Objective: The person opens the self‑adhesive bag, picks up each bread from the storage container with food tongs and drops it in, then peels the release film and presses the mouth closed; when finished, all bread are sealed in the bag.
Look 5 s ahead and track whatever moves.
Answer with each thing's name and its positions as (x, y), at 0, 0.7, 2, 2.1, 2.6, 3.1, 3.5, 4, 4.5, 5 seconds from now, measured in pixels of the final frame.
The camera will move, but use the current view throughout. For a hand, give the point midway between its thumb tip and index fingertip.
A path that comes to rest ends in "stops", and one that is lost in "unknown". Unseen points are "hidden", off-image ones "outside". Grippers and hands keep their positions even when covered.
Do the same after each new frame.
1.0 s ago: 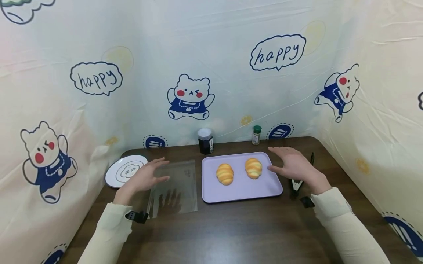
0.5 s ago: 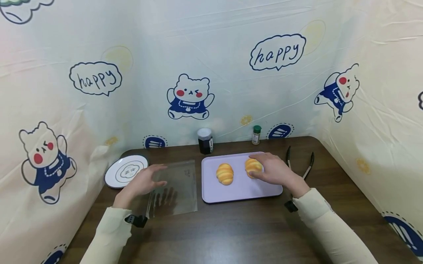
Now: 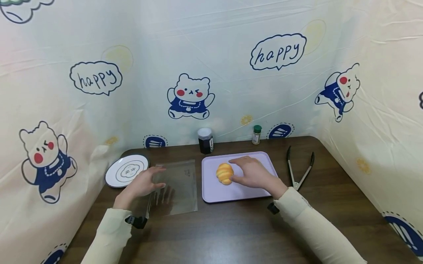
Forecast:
clear plastic self-adhesive bag: (174, 188) (174, 188) (176, 189) (176, 189) (175, 190) (169, 190) (171, 187) (173, 188) (182, 193) (186, 193)
left hand: (159, 177) (157, 181) (157, 185) (157, 186) (154, 182) (155, 173) (155, 169) (157, 170) (174, 175) (183, 173)
right hand: (224, 171) (200, 184) (188, 198) (187, 198) (188, 199) (192, 192) (200, 182) (205, 176) stops

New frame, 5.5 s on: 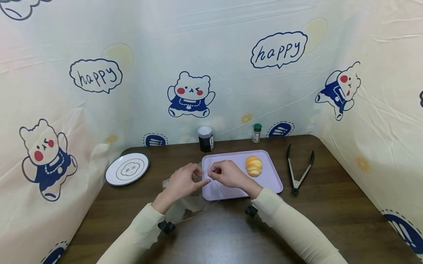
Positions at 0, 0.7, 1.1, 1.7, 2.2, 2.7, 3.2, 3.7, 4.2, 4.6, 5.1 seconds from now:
left hand: (199, 178) (195, 175) (195, 176) (190, 176) (189, 177) (191, 177) (195, 178) stops
right hand: (203, 176) (205, 176) (209, 176) (211, 176) (212, 176) (212, 176) (212, 176) (212, 176) (212, 175) (218, 173) (242, 163)

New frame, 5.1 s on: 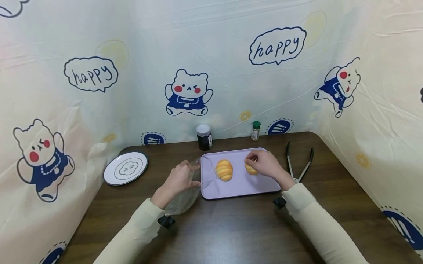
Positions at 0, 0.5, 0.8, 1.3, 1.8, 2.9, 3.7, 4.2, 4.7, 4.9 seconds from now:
black and steel food tongs: (299, 169) (299, 169) (299, 169) (298, 169) (299, 166) (301, 162) (287, 155) (267, 162) (257, 170) (254, 170)
right hand: (241, 162) (270, 159) (282, 161) (291, 163) (297, 165) (301, 168) (285, 157) (266, 164) (254, 171) (252, 172)

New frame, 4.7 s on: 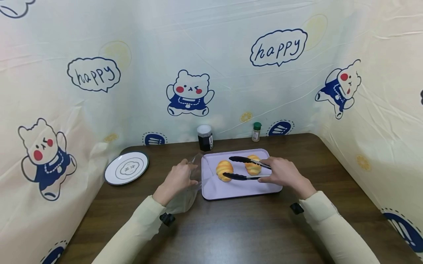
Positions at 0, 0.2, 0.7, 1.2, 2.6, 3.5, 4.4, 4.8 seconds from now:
clear plastic self-adhesive bag: (190, 188) (190, 188) (190, 188) (190, 187) (187, 188) (182, 181) (179, 178) (177, 176)
black and steel food tongs: (257, 170) (255, 171) (253, 172) (254, 168) (241, 172) (239, 176) stops
golden striped bread roll: (225, 171) (225, 171) (225, 171) (223, 165) (206, 173) (207, 178) stops
right hand: (254, 171) (252, 172) (251, 173) (252, 169) (241, 174) (238, 177) stops

